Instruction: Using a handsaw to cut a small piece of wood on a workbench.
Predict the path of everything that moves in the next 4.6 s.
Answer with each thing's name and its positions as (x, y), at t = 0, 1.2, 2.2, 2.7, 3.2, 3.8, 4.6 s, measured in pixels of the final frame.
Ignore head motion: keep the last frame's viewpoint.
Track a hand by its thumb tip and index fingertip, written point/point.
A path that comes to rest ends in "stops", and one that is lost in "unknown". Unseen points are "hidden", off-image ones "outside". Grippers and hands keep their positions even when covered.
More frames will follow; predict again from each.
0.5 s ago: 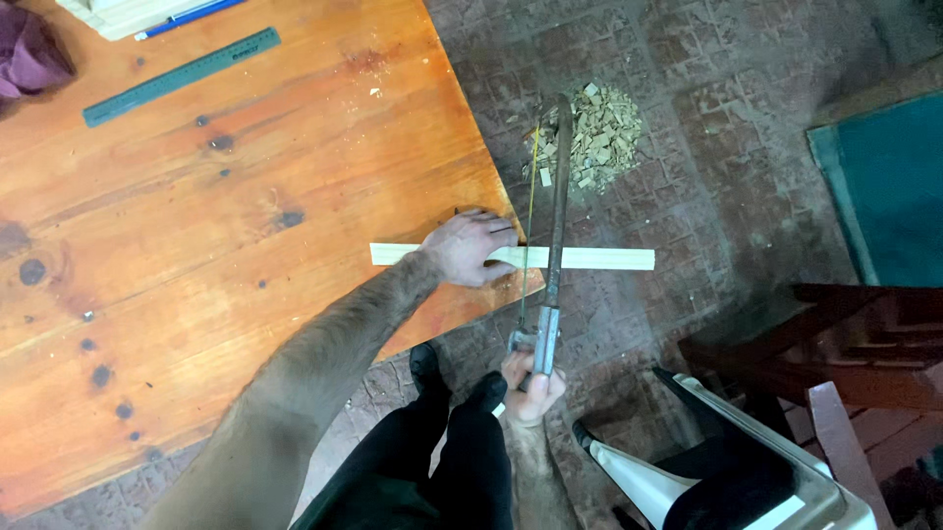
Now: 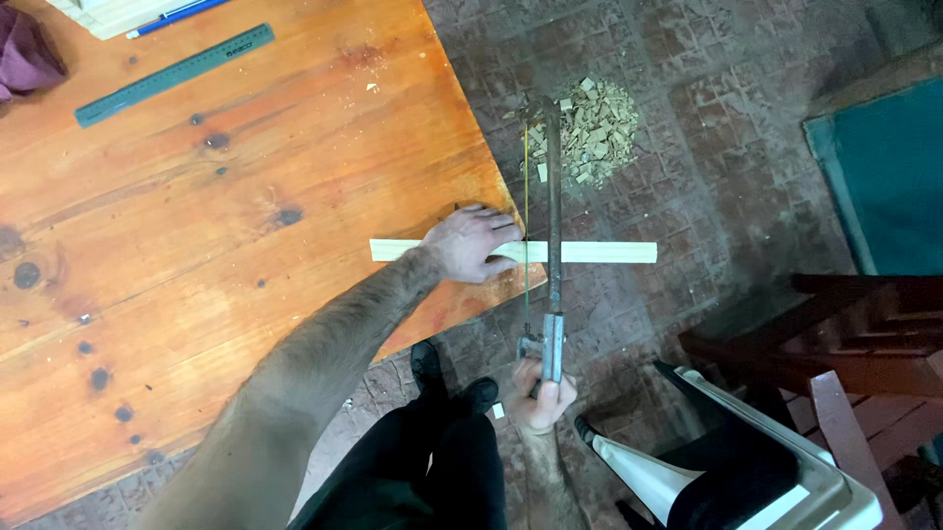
hacksaw with yellow and green blade: (545, 247) (554, 283) (556, 186) (554, 192) (553, 272) (592, 254) (411, 157)
pale wooden strip: (479, 252) (483, 253) (481, 249) (481, 248) (446, 234) (441, 239) (272, 260)
left hand: (517, 264)/(512, 242) (518, 267)/(514, 245) (522, 263)/(515, 238) (523, 264)/(515, 239) (516, 223)/(505, 205) (512, 229)/(498, 210) (343, 230)/(336, 201)
right hand: (559, 385)/(527, 391) (563, 427)/(531, 425) (570, 307)/(536, 323) (566, 312)/(530, 328) (561, 406)/(536, 413) (591, 396)/(566, 405) (420, 287)/(453, 281)

